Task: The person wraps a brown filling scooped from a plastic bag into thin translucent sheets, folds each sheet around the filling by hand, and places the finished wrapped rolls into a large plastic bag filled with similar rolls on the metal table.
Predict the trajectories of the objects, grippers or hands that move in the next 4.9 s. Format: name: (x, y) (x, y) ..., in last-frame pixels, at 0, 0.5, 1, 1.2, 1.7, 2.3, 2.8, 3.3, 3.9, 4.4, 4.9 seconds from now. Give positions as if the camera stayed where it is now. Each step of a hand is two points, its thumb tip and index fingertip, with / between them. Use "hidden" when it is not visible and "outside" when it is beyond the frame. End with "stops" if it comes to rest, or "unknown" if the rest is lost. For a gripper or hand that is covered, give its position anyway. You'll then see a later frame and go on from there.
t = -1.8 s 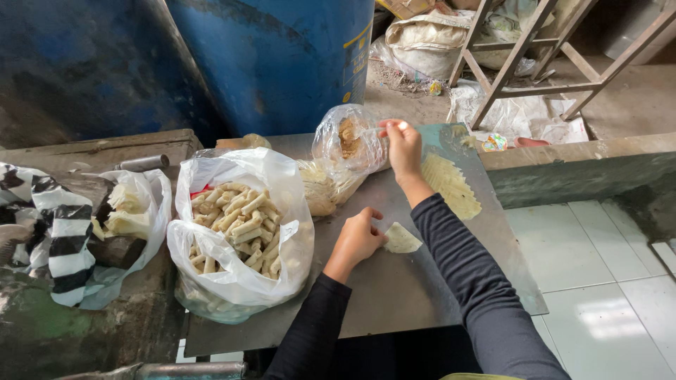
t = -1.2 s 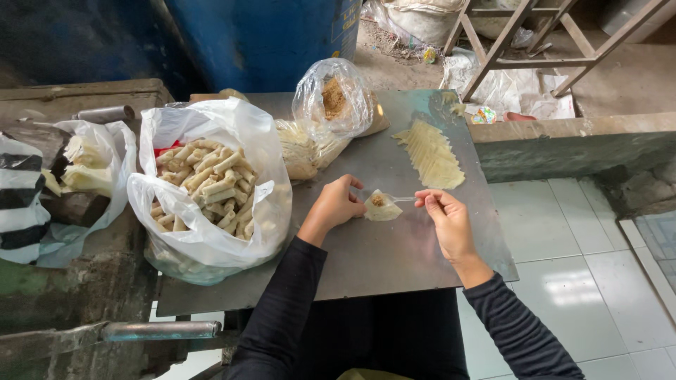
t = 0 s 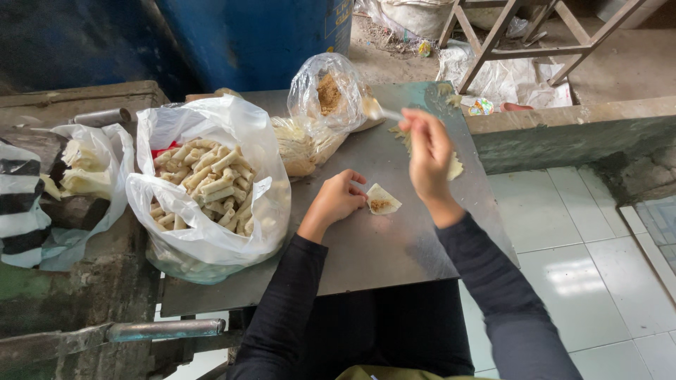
thin translucent wrapper sheet: (382, 201) (383, 200) (382, 200) (381, 201) (379, 196) (376, 193) (377, 192) (375, 193) (374, 189) (374, 178) (371, 169)
left hand: (362, 198)/(362, 182) (371, 203)/(368, 184) (372, 204)/(368, 188) (373, 204)/(369, 188) (375, 211)/(367, 201) (372, 197)/(371, 191) (373, 199)/(369, 200) (372, 203)/(371, 196) (372, 192)/(370, 189) (371, 161)/(365, 159) (369, 177)/(366, 176)
right hand: (416, 124)/(407, 115) (398, 193)/(404, 186) (397, 208)/(402, 203) (396, 204)/(399, 199) (384, 210)/(380, 200) (387, 199)/(383, 196) (383, 199)/(385, 197) (381, 202)/(385, 195) (382, 190)/(383, 187) (380, 159)/(390, 159) (438, 183)/(441, 174)

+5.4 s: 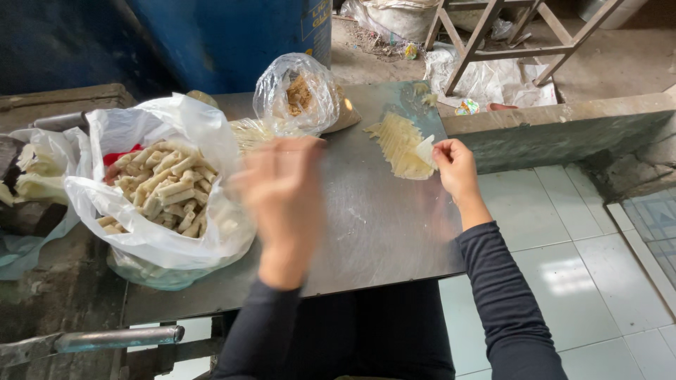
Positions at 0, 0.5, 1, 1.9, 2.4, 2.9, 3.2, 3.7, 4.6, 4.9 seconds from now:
small clear plastic spoon: hidden hidden hidden hidden hidden hidden hidden (316, 94) (363, 194) (361, 198)
thin translucent wrapper sheet: hidden hidden (425, 148) (351, 197) (350, 197) (350, 197) (350, 197) (351, 197) (348, 200) (347, 201)
thin translucent wrapper sheet: (426, 151) (454, 151) (461, 151) (363, 179) stops
left hand: (305, 169)/(310, 159) (398, 168)/(397, 166) (426, 149)/(423, 140) (333, 189)/(323, 181) (341, 202)/(326, 197) (333, 201)/(327, 199) (339, 198)/(331, 194) (338, 194)/(331, 182) (321, 191)/(327, 188) (317, 196)/(326, 192)
right hand: (434, 148)/(433, 148) (460, 142)/(458, 140) (465, 143)/(463, 140) (346, 141)/(344, 132) (297, 112)/(299, 100) (297, 83)/(298, 80) (298, 69)/(300, 72) (327, 78)/(325, 85) (394, 183)/(383, 186) (389, 197)/(381, 195)

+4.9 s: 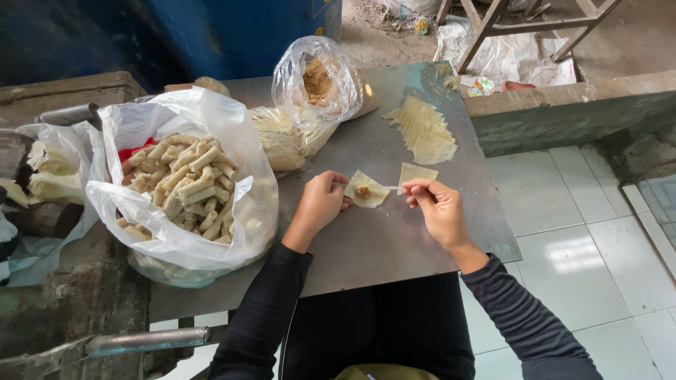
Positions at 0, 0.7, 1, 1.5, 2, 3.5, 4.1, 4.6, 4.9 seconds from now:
small clear plastic spoon: (383, 189) (385, 102) (321, 87) hidden hidden hidden hidden hidden hidden
thin translucent wrapper sheet: (367, 191) (368, 190) (369, 190) (369, 191) (367, 190) (363, 185) (360, 181) (363, 184) (362, 178)
left hand: (336, 187)/(346, 181) (342, 184)/(348, 176) (351, 187)/(353, 182) (345, 184)/(350, 171) (361, 194)/(356, 179) (356, 192)/(356, 185) (362, 195)/(357, 196) (364, 195)/(359, 191) (363, 185)/(353, 183)
right hand: (414, 187)/(405, 185) (428, 106)/(418, 105) (348, 73)/(358, 55) (393, 187)/(397, 177) (378, 198)/(380, 189) (367, 196)/(368, 192) (368, 185)/(370, 183) (372, 192)/(374, 188) (367, 184)/(372, 175)

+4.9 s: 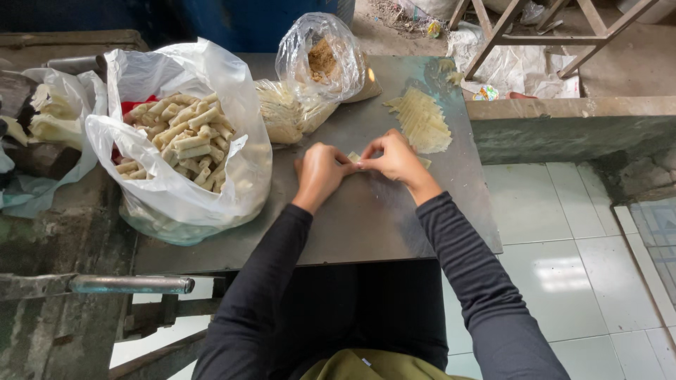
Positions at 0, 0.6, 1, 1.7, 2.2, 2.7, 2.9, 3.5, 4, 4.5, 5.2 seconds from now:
small clear plastic spoon: hidden hidden hidden hidden hidden hidden hidden hidden (356, 62) (372, 165) (376, 178)
thin translucent wrapper sheet: (355, 161) (353, 156) (353, 153) (355, 123) hidden hidden hidden hidden hidden hidden hidden
thin translucent wrapper sheet: (425, 163) (425, 163) (425, 163) (399, 159) (364, 162) (364, 162) (364, 162) (359, 168) stops
left hand: (355, 168)/(346, 165) (349, 159)/(344, 157) (347, 151)/(340, 150) (351, 122)/(346, 121) (219, 116)/(195, 89) (354, 168)/(347, 168) (355, 152)/(348, 150) (346, 159)/(341, 159) (341, 170)/(338, 161) (336, 167)/(331, 159) (336, 162)/(333, 159)
right hand: (360, 168)/(365, 160) (359, 156)/(365, 153) (357, 152)/(363, 150) (400, 163)/(401, 160) (348, 91)/(347, 74) (317, 46)/(317, 44) (311, 40)/(312, 37) (326, 51)/(325, 50) (386, 57)/(377, 54) (396, 163)/(388, 161) (406, 191)/(390, 184)

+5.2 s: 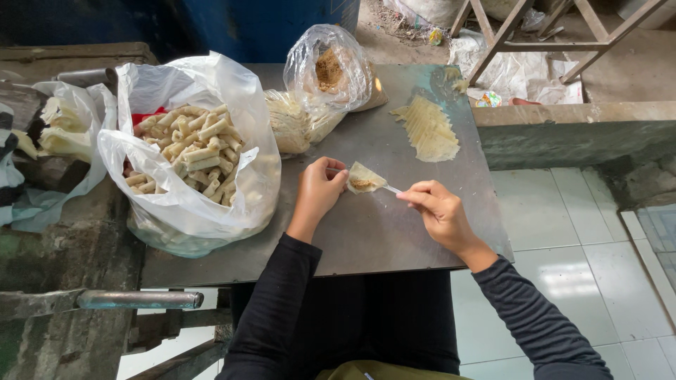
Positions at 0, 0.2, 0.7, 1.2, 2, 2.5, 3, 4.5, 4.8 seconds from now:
small clear plastic spoon: (387, 188) (388, 153) hidden hidden hidden hidden hidden hidden hidden
thin translucent wrapper sheet: (364, 179) (365, 179) (365, 179) (366, 179) (361, 175) (361, 177) (360, 169) (359, 151) hidden
left hand: (345, 172)/(341, 169) (340, 170)/(346, 168) (353, 185)/(349, 173) (356, 184)/(351, 171) (357, 183)/(353, 179) (357, 174)/(356, 171) (357, 175)/(351, 175) (359, 156)/(350, 153) (307, 115)/(301, 113)
right hand: (416, 201)/(400, 194) (416, 163)/(408, 156) (369, 128)/(387, 98) (380, 181)/(385, 176) (368, 194)/(363, 184) (371, 168)/(366, 165) (367, 174)/(371, 171) (414, 115)/(416, 115) (433, 163)/(437, 152)

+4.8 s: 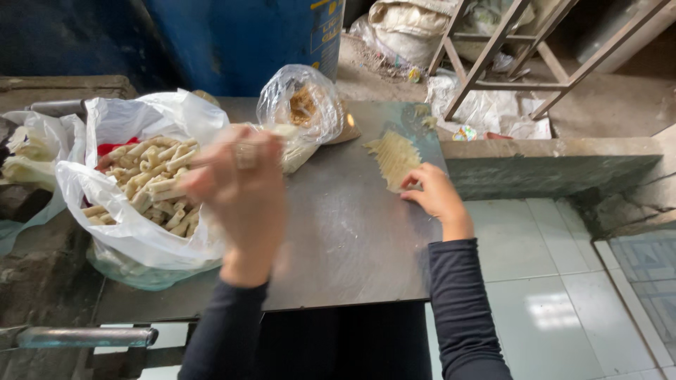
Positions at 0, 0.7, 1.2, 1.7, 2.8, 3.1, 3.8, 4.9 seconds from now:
thin translucent wrapper sheet: hidden (421, 164) (425, 169) (420, 162) (429, 152) (375, 206) (364, 217) hidden
thin translucent wrapper sheet: hidden hidden hidden hidden (370, 204) (333, 217) (332, 224) (329, 226)
left hand: (272, 150)/(266, 148) (393, 182)/(385, 174) (398, 171)/(395, 169) (391, 167)/(389, 163) (367, 192)/(364, 168) (321, 217)/(318, 192) (314, 223)/(312, 206) (314, 228)/(307, 209)
right hand: (404, 196)/(407, 185) (432, 155)/(431, 154) (422, 167)/(431, 159) (436, 148)/(439, 149) (432, 152)/(433, 154) (372, 231)/(376, 223) (312, 124)/(319, 108) (303, 91)/(303, 91)

